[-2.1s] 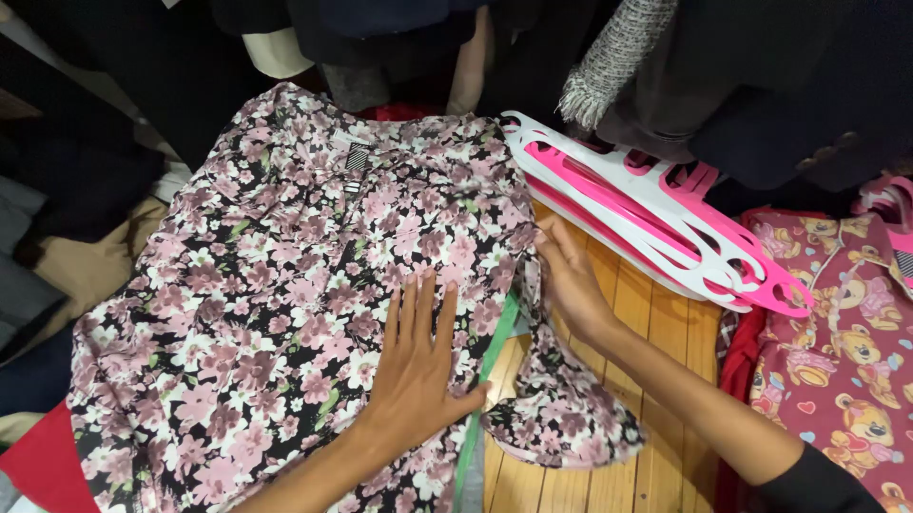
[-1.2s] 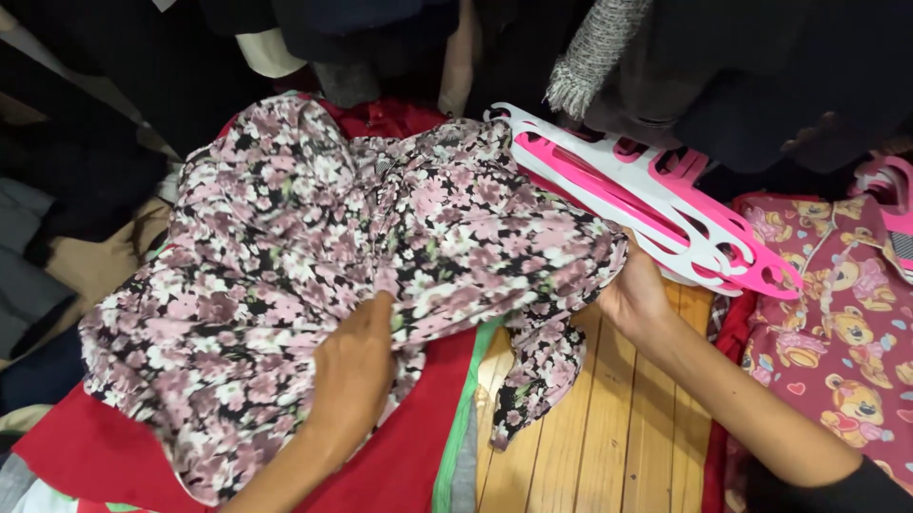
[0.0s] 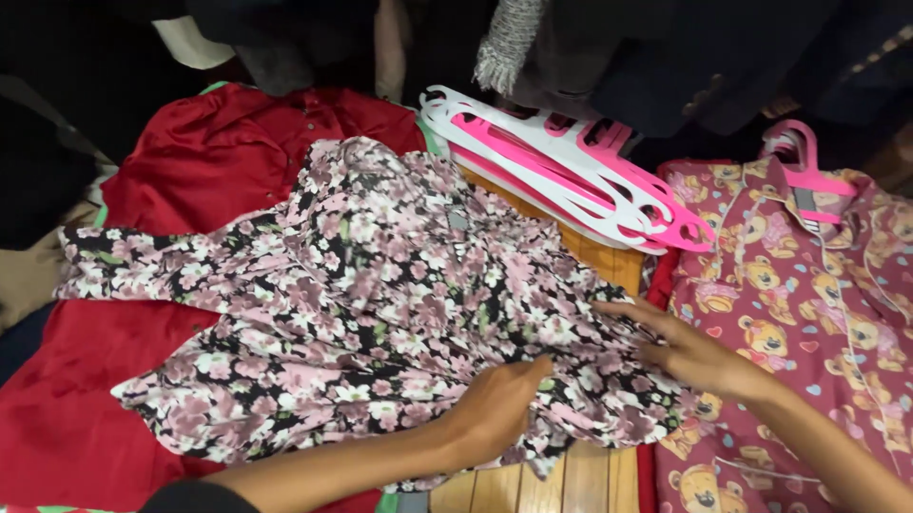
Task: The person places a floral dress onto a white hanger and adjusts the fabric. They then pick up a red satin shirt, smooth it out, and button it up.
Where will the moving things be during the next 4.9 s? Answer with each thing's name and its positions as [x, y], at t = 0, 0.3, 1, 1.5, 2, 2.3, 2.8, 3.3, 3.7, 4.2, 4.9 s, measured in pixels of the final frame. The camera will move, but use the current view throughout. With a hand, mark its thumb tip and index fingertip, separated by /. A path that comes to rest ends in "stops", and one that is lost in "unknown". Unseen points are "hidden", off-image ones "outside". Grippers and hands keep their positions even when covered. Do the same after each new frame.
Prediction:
floral dress: [392, 313] [459, 341] [533, 380] [531, 379] [519, 361] [519, 358] [525, 358] [521, 373] [542, 376] [528, 375] [529, 385]
left hand: [493, 406]/[545, 383] [562, 440]/[606, 429] [536, 374]/[550, 363] [473, 343]/[492, 325] [461, 232]/[459, 225] [482, 262]/[476, 207] [487, 389]/[495, 373] [503, 470]/[470, 469] [493, 306]/[491, 269] [465, 306]/[481, 293] [465, 323]/[480, 321]
right hand: [642, 357]/[595, 306] [715, 379]/[666, 344] [667, 362]/[671, 336] [635, 360]/[627, 344] [615, 280]/[613, 276] [593, 304]/[585, 259] [584, 407]/[585, 383] [619, 480]/[618, 466] [609, 266]/[604, 258] [575, 181]/[582, 165] [573, 184]/[580, 167]

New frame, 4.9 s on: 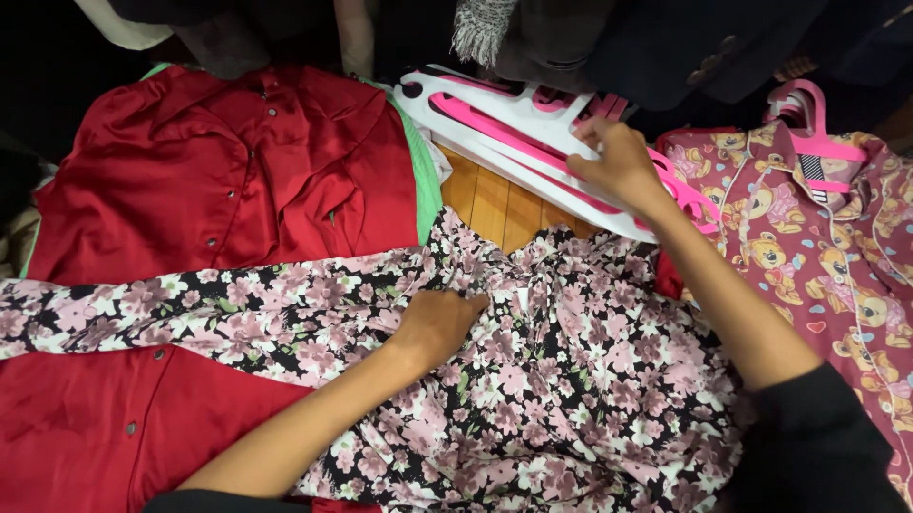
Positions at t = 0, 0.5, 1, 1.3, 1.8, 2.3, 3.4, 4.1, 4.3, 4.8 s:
floral dress: [528, 385] [532, 387] [535, 387] [539, 388] [537, 388] [539, 382] [513, 366] [503, 365] [503, 366] [534, 374]
white plastic hanger: [535, 143] [599, 213] [647, 237] [644, 241] [615, 247] [586, 247] [534, 154] [505, 152] [498, 150] [530, 231]
left hand: [457, 323]/[473, 319] [481, 286]/[443, 292] [420, 264]/[425, 248] [405, 285]/[446, 237] [432, 320]/[492, 230] [517, 315]/[518, 266] [405, 205]/[389, 213] [373, 213]/[358, 206] [364, 207]/[349, 196] [396, 222]/[378, 211]
right hand: [566, 166]/[574, 145] [658, 209]/[647, 214] [708, 244]/[712, 245] [702, 249]/[708, 252] [654, 255]/[659, 253] [622, 255]/[627, 244] [613, 247]/[612, 248] [637, 303]/[602, 279] [653, 336]/[638, 310] [718, 305]/[720, 210]

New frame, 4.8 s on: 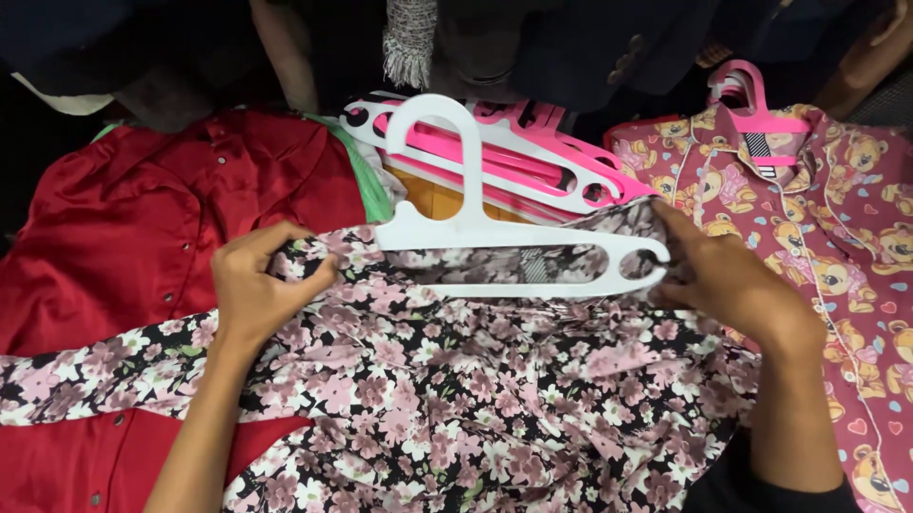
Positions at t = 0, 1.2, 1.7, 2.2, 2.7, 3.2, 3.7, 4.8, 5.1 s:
floral dress: [485, 385] [479, 388] [471, 368] [475, 382] [481, 390] [480, 385] [481, 387] [402, 348] [406, 332]
white plastic hanger: [464, 245] [492, 230] [462, 180] [510, 234] [537, 239] [574, 212] [550, 236] [300, 133] [293, 136]
left hand: [336, 252]/[317, 243] [377, 262]/[361, 252] [343, 238]/[327, 232] [370, 264]/[359, 255] [364, 260]/[370, 251] [321, 258]/[293, 211] [380, 260]/[378, 275] [201, 243]/[199, 244] [195, 248]/[190, 250]
right hand: [659, 295]/[652, 201] [635, 334]/[666, 220] [639, 313]/[627, 237] [659, 220]/[657, 226] [600, 244]/[598, 232] [652, 209]/[657, 200] [635, 223]/[630, 217] [575, 352]/[545, 328] [552, 357]/[552, 338]

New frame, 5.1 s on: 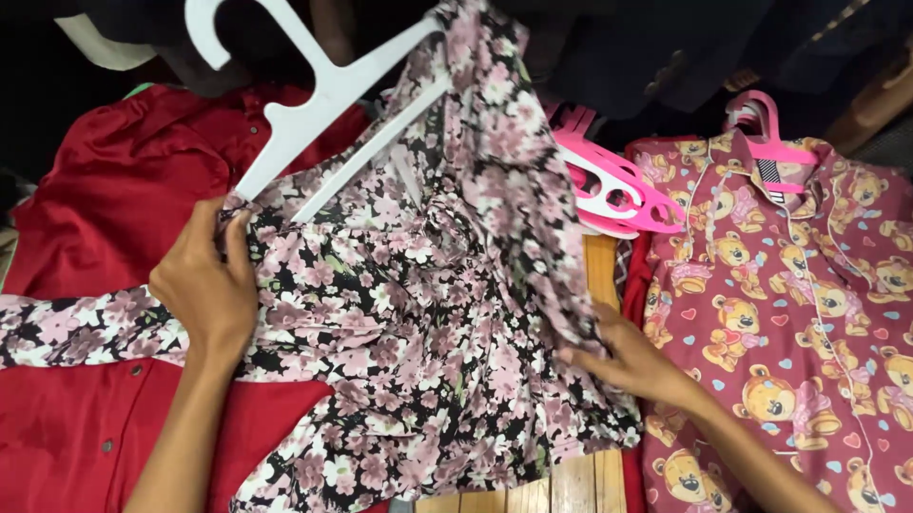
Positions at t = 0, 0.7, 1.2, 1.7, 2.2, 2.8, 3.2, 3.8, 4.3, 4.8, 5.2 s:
floral dress: [428, 313] [438, 297] [434, 290] [427, 286] [431, 282] [436, 286] [440, 286] [446, 283] [438, 291] [425, 288] [417, 286]
white plastic hanger: [342, 111] [336, 114] [358, 120] [369, 118] [365, 119] [376, 124] [372, 121] [369, 125] [364, 122] [334, 117] [348, 123]
left hand: [236, 208]/[230, 209] [246, 218]/[240, 215] [277, 229]/[269, 223] [275, 223]/[271, 222] [272, 227]/[271, 223] [308, 242]/[303, 236] [303, 240]/[296, 234] [285, 238]/[281, 233] [277, 233]/[273, 228] [228, 216]/[218, 219] [246, 219]/[232, 227]
right hand: [563, 353]/[562, 336] [665, 288]/[652, 282] [644, 291]/[675, 252] [422, 444]/[386, 413] [404, 411]/[374, 379] [433, 389]/[423, 394] [444, 399]/[456, 405] [495, 379]/[496, 358] [570, 320]/[579, 286] [533, 377]/[587, 280] [468, 454]/[525, 327]

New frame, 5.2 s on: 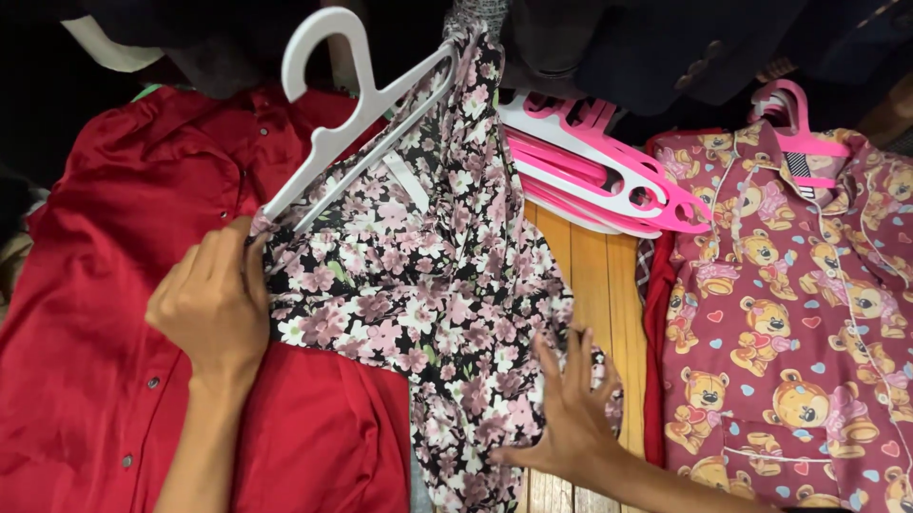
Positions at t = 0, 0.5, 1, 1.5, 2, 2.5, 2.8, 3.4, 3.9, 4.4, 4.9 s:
floral dress: [435, 292] [427, 290] [457, 296] [716, 383] outside [906, 308] [855, 269] [813, 217] [813, 213] outside [835, 300]
white plastic hanger: [364, 125] [369, 131] [393, 180] [631, 324] outside outside [888, 176] [833, 125] [822, 127] [827, 149] [827, 149]
left hand: [261, 229]/[247, 236] [263, 240]/[248, 243] [233, 311]/[222, 304] [365, 338]/[370, 344] [744, 283]/[751, 264] [793, 196]/[761, 196] [755, 172]/[740, 151] [708, 128]/[703, 120] [725, 147]/[736, 119] [789, 272]/[825, 335] [782, 314]/[782, 346]
right hand: [487, 460]/[545, 332] [568, 399]/[569, 310] [607, 349]/[633, 303] [792, 368]/[835, 332] outside outside outside outside [911, 197]/outside outside outside

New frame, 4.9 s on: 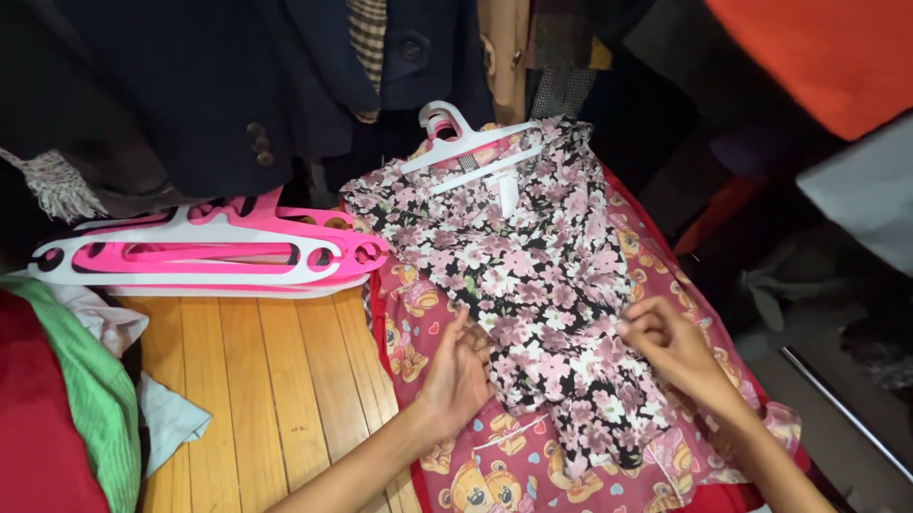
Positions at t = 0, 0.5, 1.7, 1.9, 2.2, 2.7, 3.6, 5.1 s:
floral dress: [521, 271] [528, 283] [508, 287] [505, 287] [519, 289] [514, 289] [530, 291] [552, 337]
left hand: [462, 312]/[500, 329] [471, 356]/[485, 351] [429, 370]/[425, 371] [379, 355]/[392, 366] [447, 369]/[441, 347] [499, 370]/[494, 397] [525, 343]/[518, 360] [492, 437]/[475, 455]
right hand: [622, 331]/[624, 325] [658, 311]/[652, 323] [540, 367]/[538, 324] [597, 346]/[584, 344] [790, 318]/[764, 297] [611, 345]/[612, 303] [652, 361]/[659, 312] [728, 360]/[736, 345]

